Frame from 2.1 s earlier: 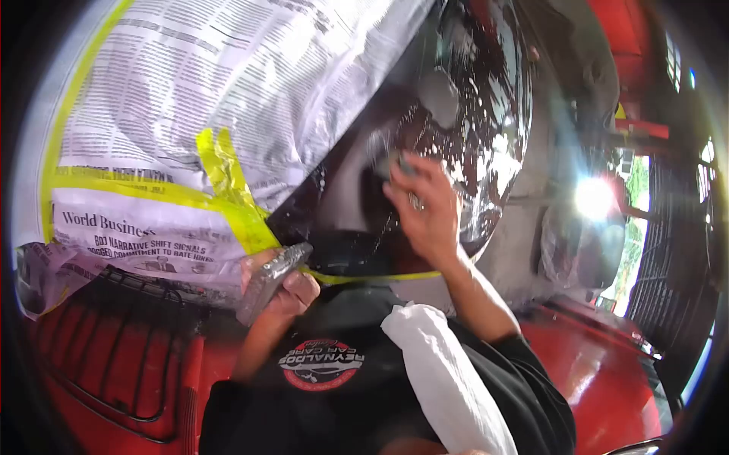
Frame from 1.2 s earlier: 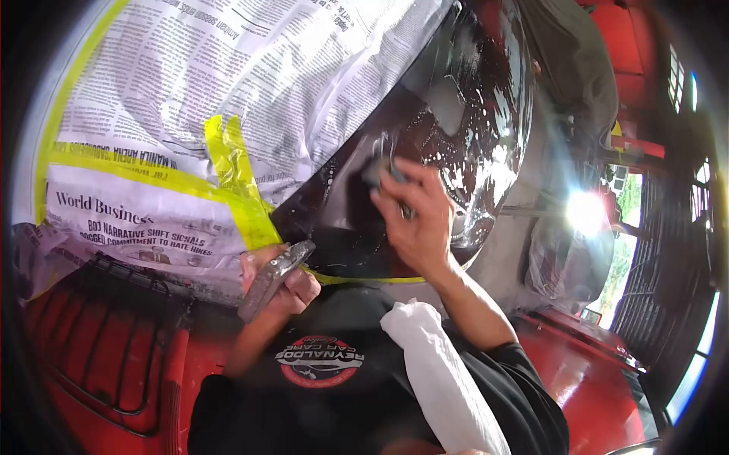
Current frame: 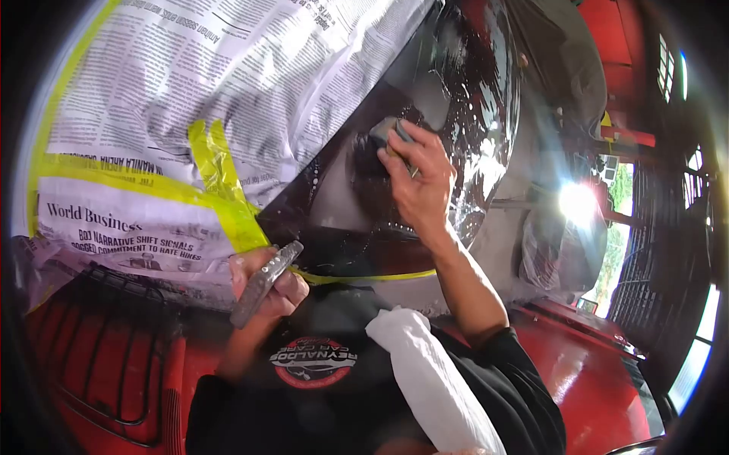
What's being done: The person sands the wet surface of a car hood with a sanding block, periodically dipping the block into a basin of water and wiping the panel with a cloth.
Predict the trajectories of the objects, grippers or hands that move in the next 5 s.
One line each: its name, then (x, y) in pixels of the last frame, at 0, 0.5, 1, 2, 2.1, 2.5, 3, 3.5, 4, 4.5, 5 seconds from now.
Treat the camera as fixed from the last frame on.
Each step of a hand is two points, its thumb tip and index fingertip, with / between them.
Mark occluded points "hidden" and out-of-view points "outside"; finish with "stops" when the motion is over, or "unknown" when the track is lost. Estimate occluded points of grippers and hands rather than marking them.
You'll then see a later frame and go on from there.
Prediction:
small sandpaper-wrapped sanding block: (392, 133) (393, 129) (379, 168) (376, 130) (367, 166) (369, 167) (381, 175) (386, 124) (375, 136) (347, 178) (382, 156)
left hand: (284, 268)/(253, 254) (275, 265)/(232, 263) (274, 268)/(240, 260) (248, 252)/(256, 263) (250, 262)/(253, 266) (273, 271)/(231, 267) (275, 268)/(247, 261) (280, 271)/(254, 253) (279, 274)/(237, 261) (277, 265)/(240, 254) (274, 272)/(229, 261)
right hand: (386, 160)/(390, 141) (386, 161)/(390, 145) (372, 171)/(376, 155) (360, 158)/(364, 137) (359, 177)/(362, 159) (363, 188)/(366, 169) (375, 182)/(380, 165) (371, 154)/(379, 136) (364, 171)/(370, 150) (352, 181)/(351, 165) (379, 169)/(384, 151)

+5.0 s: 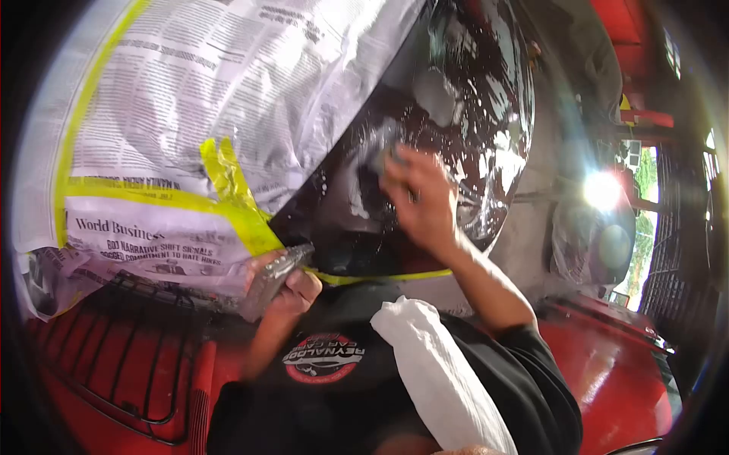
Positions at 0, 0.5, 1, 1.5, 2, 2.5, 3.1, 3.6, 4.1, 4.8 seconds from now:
small sandpaper-wrapped sanding block: (388, 157) (380, 130) (496, 211) (503, 224) (500, 205) (498, 202) (498, 202) (494, 200) (523, 204) (529, 192)
flat gray rubber squeegee: (275, 280) (269, 274) (440, 106) (347, 240) (302, 250) (313, 202) (456, 218) (319, 214) (487, 204) (389, 285)
left hand: (292, 271)/(249, 262) (285, 265)/(236, 269) (412, 90)/(445, 97) (322, 252)/(350, 231) (322, 258)/(279, 244) (313, 228)/(312, 198) (447, 243)/(455, 222) (329, 225)/(312, 201) (478, 221)/(489, 201) (407, 276)/(366, 282)
right hand: (387, 169)/(390, 152) (380, 165)/(380, 146) (485, 222)/(496, 211) (495, 232)/(505, 223) (496, 210)/(501, 202) (495, 207)/(501, 198) (497, 205)/(501, 195) (491, 206)/(498, 194) (520, 205)/(521, 203) (524, 195)/(526, 193)

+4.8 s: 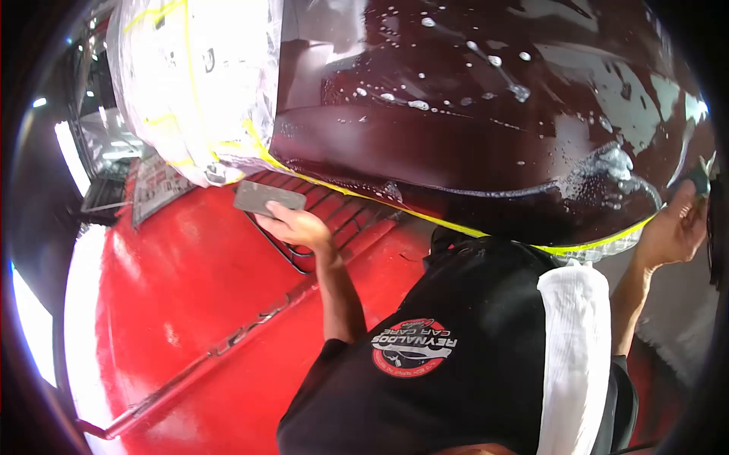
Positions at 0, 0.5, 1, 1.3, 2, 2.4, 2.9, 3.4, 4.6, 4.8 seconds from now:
small sandpaper-wrapped sanding block: (695, 182) (388, 147) (430, 155) (388, 144) (381, 141) (357, 136) (354, 134) (388, 150) (330, 134) (446, 134)
flat gray rubber squeegee: (269, 200) (261, 139) (266, 150) (266, 153) (266, 155) (266, 155) (266, 155) (265, 155) (260, 154) (261, 135)
left hand: (270, 199)/(259, 194) (257, 147)/(259, 139) (263, 154)/(256, 143) (264, 154)/(254, 146) (261, 158)/(257, 149) (264, 158)/(257, 149) (264, 159)/(256, 150) (264, 158)/(255, 150) (258, 154)/(253, 149) (268, 138)/(257, 134)
right hand: (680, 180)/(690, 181) (427, 167)/(388, 153) (441, 159)/(412, 151) (413, 149)/(390, 147) (403, 147)/(377, 145) (386, 142)/(360, 140) (383, 143)/(357, 141) (398, 148)/(367, 147) (358, 146)/(336, 141) (465, 153)/(447, 140)

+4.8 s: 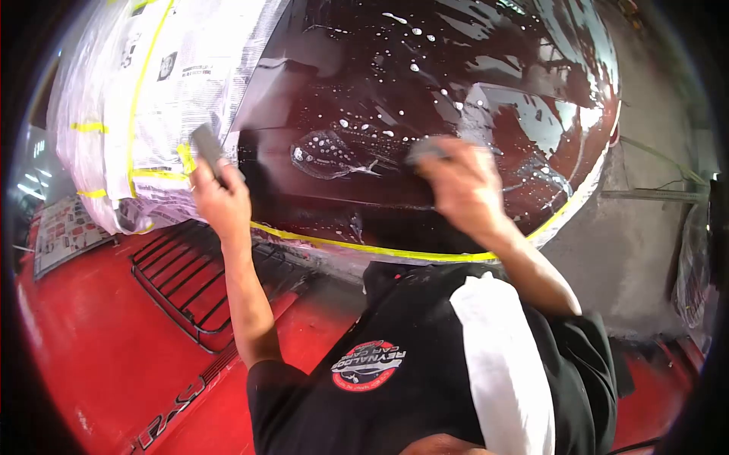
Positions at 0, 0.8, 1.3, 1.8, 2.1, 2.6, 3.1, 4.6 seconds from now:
small sandpaper-wrapped sanding block: (425, 155) (571, 183) stops
flat gray rubber squeegee: (211, 154) (550, 137) (242, 111) (558, 125) (528, 129) (290, 211) (229, 226) (208, 193)
left hand: (220, 158)/(205, 153) (532, 162)/(534, 134) (253, 114)/(231, 104) (539, 143)/(550, 118) (522, 148)/(519, 125) (293, 215)/(264, 205) (228, 224)/(217, 222) (210, 192)/(197, 193)
right hand: (439, 171)/(428, 158) (566, 184)/(575, 177) (564, 183)/(573, 177) (566, 183)/(575, 176) stops

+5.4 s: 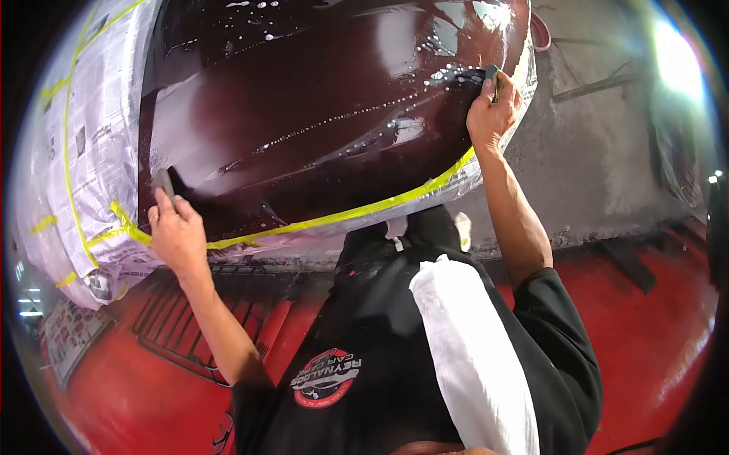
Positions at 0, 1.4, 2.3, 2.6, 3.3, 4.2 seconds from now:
small sandpaper-wrapped sanding block: (492, 80) (506, 180) (515, 180) stops
flat gray rubber squeegee: (165, 188) (292, 124) (522, 39) (520, 86) (342, 134) (308, 120)
left hand: (177, 194)/(159, 186) (314, 123)/(279, 126) (520, 57)/(516, 42) (518, 95)/(520, 75) (355, 144)/(334, 130) (325, 113)/(294, 116)
right hand: (488, 79)/(497, 70) (504, 178)/(505, 172) (513, 179)/(514, 173) stops

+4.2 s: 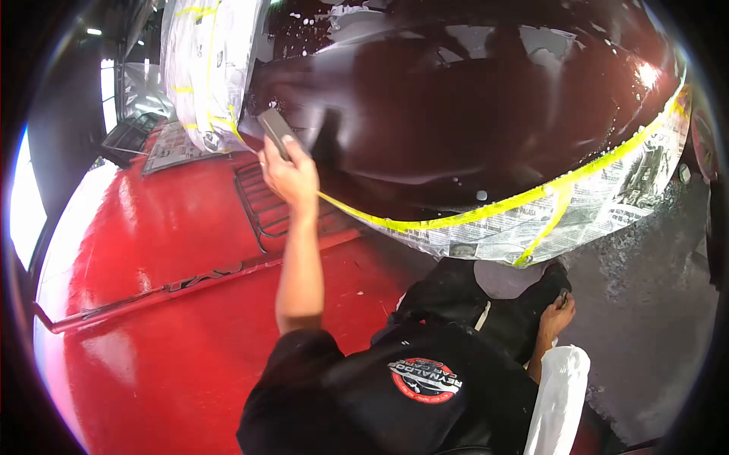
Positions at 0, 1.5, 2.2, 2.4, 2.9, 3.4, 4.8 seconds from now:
small sandpaper-wrapped sanding block: (562, 298) (643, 277) (609, 150) (614, 160) (615, 162) (596, 147) (637, 196)
flat gray rubber squeegee: (279, 134) (439, 202) (265, 164) (270, 164) (269, 168) (268, 162) outside
left hand: (290, 132)/(275, 127) (449, 211)/(438, 188) (284, 163)/(263, 164) (287, 162)/(268, 155) (288, 165)/(265, 160) (281, 158)/(257, 154) (255, 4)/outside
right hand: (561, 295)/(568, 290) (637, 274)/(652, 274) (604, 150)/(628, 142) (610, 155)/(631, 151) (611, 155)/(632, 156) (579, 98)/(596, 93) (646, 186)/(660, 189)

